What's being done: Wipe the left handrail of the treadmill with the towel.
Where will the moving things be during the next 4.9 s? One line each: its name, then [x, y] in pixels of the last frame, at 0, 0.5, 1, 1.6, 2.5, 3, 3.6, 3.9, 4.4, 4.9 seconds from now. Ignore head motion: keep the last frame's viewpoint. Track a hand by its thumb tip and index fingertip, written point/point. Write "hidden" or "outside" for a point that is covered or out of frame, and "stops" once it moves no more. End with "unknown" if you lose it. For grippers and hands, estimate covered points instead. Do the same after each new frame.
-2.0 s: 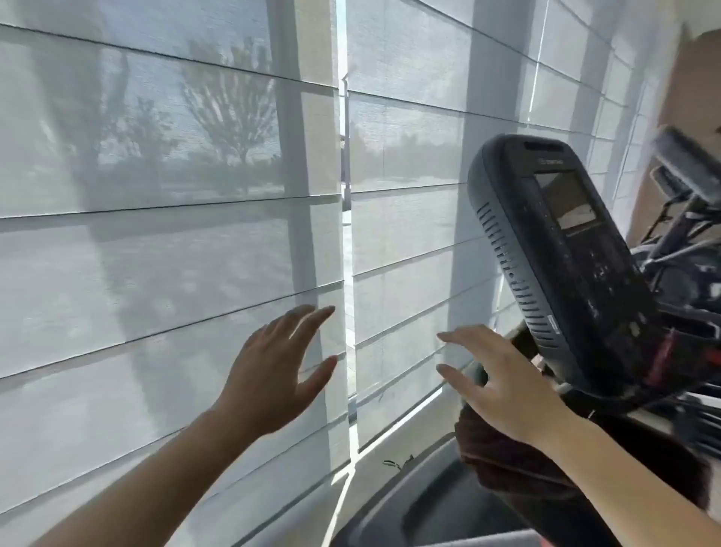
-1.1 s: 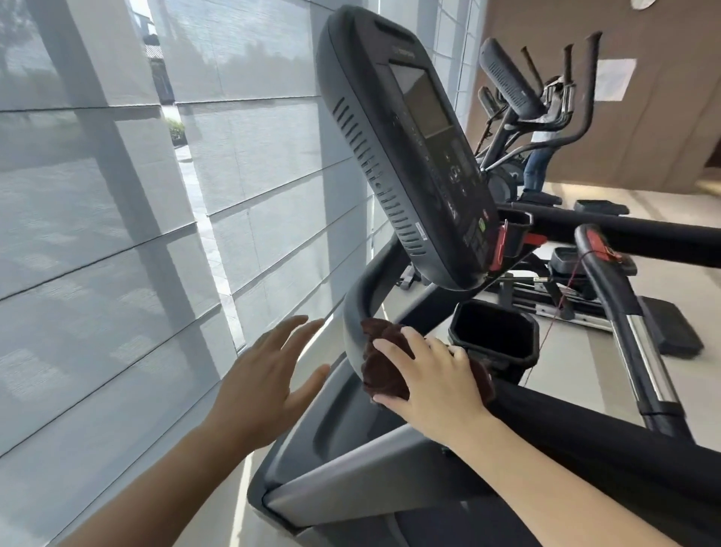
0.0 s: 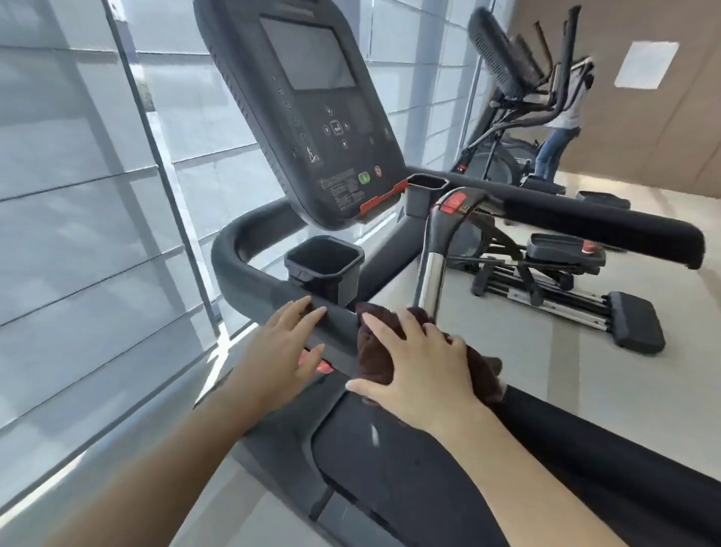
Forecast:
dark brown towel: [411, 352] [558, 431] outside outside outside [504, 340] [471, 339] [399, 226] [323, 257] [320, 248]
left hand: [323, 346]/[322, 307] [421, 381]/[425, 339] [563, 472]/[548, 412] [690, 521]/[643, 456] [631, 454]/[576, 416] [512, 400]/[482, 384] [527, 400]/[479, 396] [388, 325]/[346, 325] [312, 291]/[278, 286] [312, 293]/[271, 291]
right hand: [345, 381]/[368, 311] [487, 439]/[498, 369] outside/[704, 482] outside outside [508, 346]/[466, 319] [463, 346]/[428, 339] [389, 223]/[364, 215] [320, 272]/[294, 266] [304, 248]/[285, 247]

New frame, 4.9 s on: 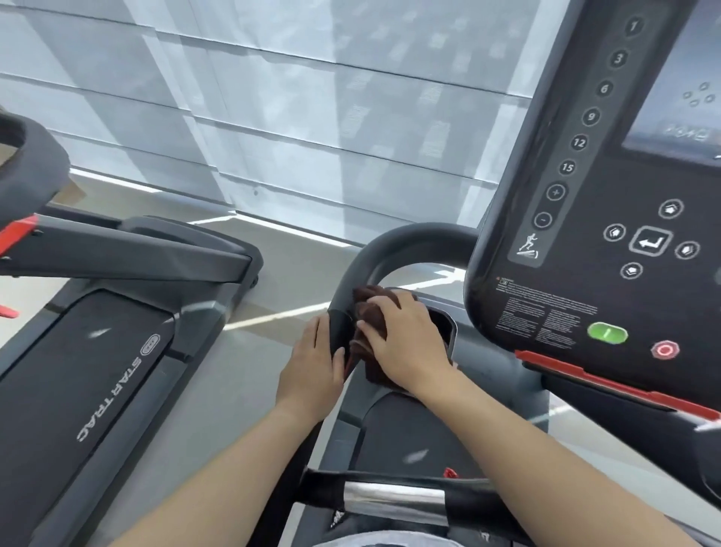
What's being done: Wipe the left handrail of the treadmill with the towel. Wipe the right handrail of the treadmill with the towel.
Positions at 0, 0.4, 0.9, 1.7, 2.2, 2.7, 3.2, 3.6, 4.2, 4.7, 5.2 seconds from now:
dark brown towel: [385, 333] [426, 328] [446, 351] [385, 335] [394, 361] [408, 367] [422, 380] [403, 480] [388, 482] [440, 505] [554, 540]
left hand: [341, 348]/[326, 311] [352, 329]/[342, 292] [351, 327]/[344, 291] [337, 335]/[332, 303] [336, 335]/[332, 302] [337, 335]/[331, 303] [320, 358]/[318, 329] [280, 447]/[278, 409] [278, 456]/[275, 420] [289, 457]/[274, 420] [343, 490]/[345, 441]
right hand: [361, 318]/[368, 298] [404, 338]/[412, 311] [426, 344]/[432, 316] [351, 340]/[359, 313] [366, 365]/[369, 338] [380, 367]/[385, 341] [402, 386]/[403, 349] [333, 514]/[340, 468] [329, 543]/[332, 499] [358, 507]/[375, 472] [489, 499]/[505, 458]

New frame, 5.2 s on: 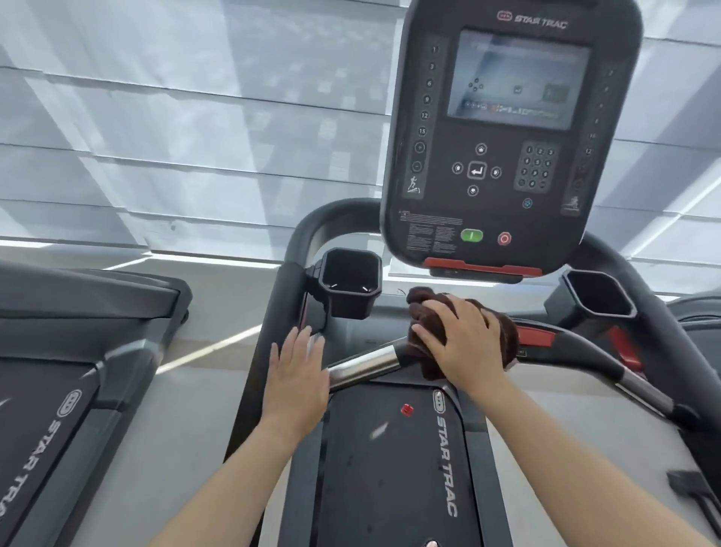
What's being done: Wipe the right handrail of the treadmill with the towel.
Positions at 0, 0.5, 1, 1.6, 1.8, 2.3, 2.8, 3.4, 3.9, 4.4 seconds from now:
dark brown towel: [460, 335] [503, 332] [537, 335] [588, 340] [599, 346] [631, 362] [693, 365] [654, 375] [647, 374] [663, 385]
left hand: [325, 372]/[318, 341] [440, 331]/[430, 332] [441, 330]/[430, 327] [511, 315]/[497, 308] [544, 325]/[525, 321] [539, 327]/[522, 323] [566, 315]/[547, 318] [577, 321]/[558, 337] [578, 321]/[563, 338] [581, 326]/[564, 334]
right hand: [419, 324]/[425, 306] [467, 323]/[469, 307] [502, 332]/[503, 313] [568, 318]/[569, 307] [580, 329]/[581, 316] [617, 348]/[611, 334] [702, 348]/[692, 338] [633, 360]/[631, 342] [632, 356]/[634, 348] [653, 366]/[659, 361]

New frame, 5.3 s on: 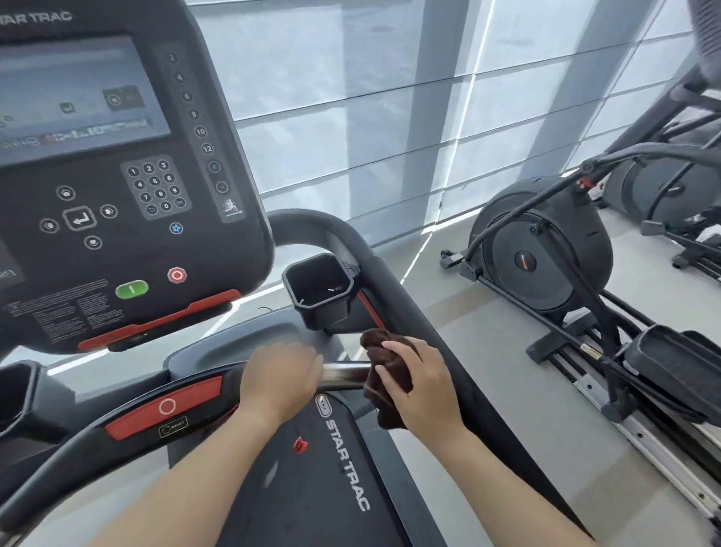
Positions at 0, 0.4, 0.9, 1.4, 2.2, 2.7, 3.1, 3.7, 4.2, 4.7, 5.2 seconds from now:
dark brown towel: [394, 376] [438, 355] [378, 310] [309, 301] [334, 262] [313, 271] [309, 274] [304, 278] [330, 283] [401, 311] [465, 386]
left hand: [317, 356]/[304, 375] [320, 356]/[305, 374] [297, 323]/[296, 324] [243, 305]/[249, 270] [258, 277]/[263, 242] [259, 275]/[263, 242] [257, 275]/[263, 242] [258, 277]/[264, 244] [257, 278]/[263, 246] [285, 299]/[286, 266] [359, 409]/[343, 363]
right hand: [381, 367]/[384, 345] [406, 373]/[411, 332] [358, 320]/[357, 287] [279, 324]/[277, 292] [318, 264]/[323, 245] [281, 269]/[281, 253] [280, 280]/[279, 266] [286, 287]/[284, 276] [313, 286]/[317, 271] [383, 310]/[386, 290] [443, 387]/[446, 355]

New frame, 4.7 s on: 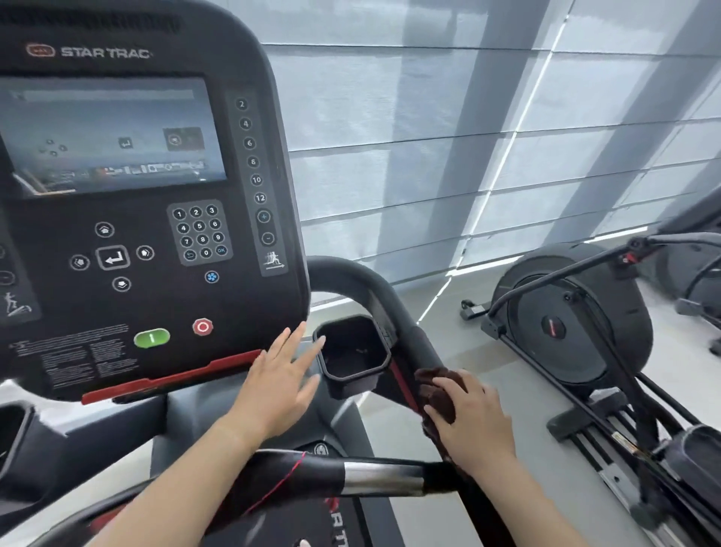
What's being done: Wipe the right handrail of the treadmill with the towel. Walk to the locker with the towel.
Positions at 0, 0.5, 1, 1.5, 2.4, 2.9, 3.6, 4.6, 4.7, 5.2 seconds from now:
dark brown towel: [447, 406] [526, 527] outside outside outside outside outside outside outside hidden
left hand: [317, 373]/[323, 333] [391, 533]/[376, 467] outside/[388, 472] outside/[389, 481] outside outside outside outside outside unknown
right hand: [427, 401]/[431, 376] [500, 526]/[503, 479] outside/[540, 530] outside outside outside outside outside outside unknown

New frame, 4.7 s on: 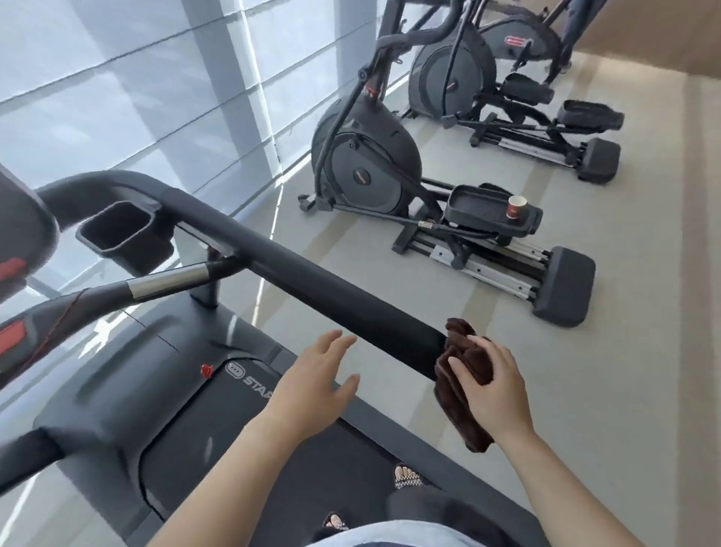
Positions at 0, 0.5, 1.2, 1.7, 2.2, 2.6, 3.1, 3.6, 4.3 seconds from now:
dark brown towel: [466, 383] outside hidden hidden hidden hidden outside outside outside
left hand: [359, 369]/[357, 328] [562, 488]/[583, 442] outside unknown
right hand: [451, 361]/[461, 340] [615, 533]/[641, 508] unknown

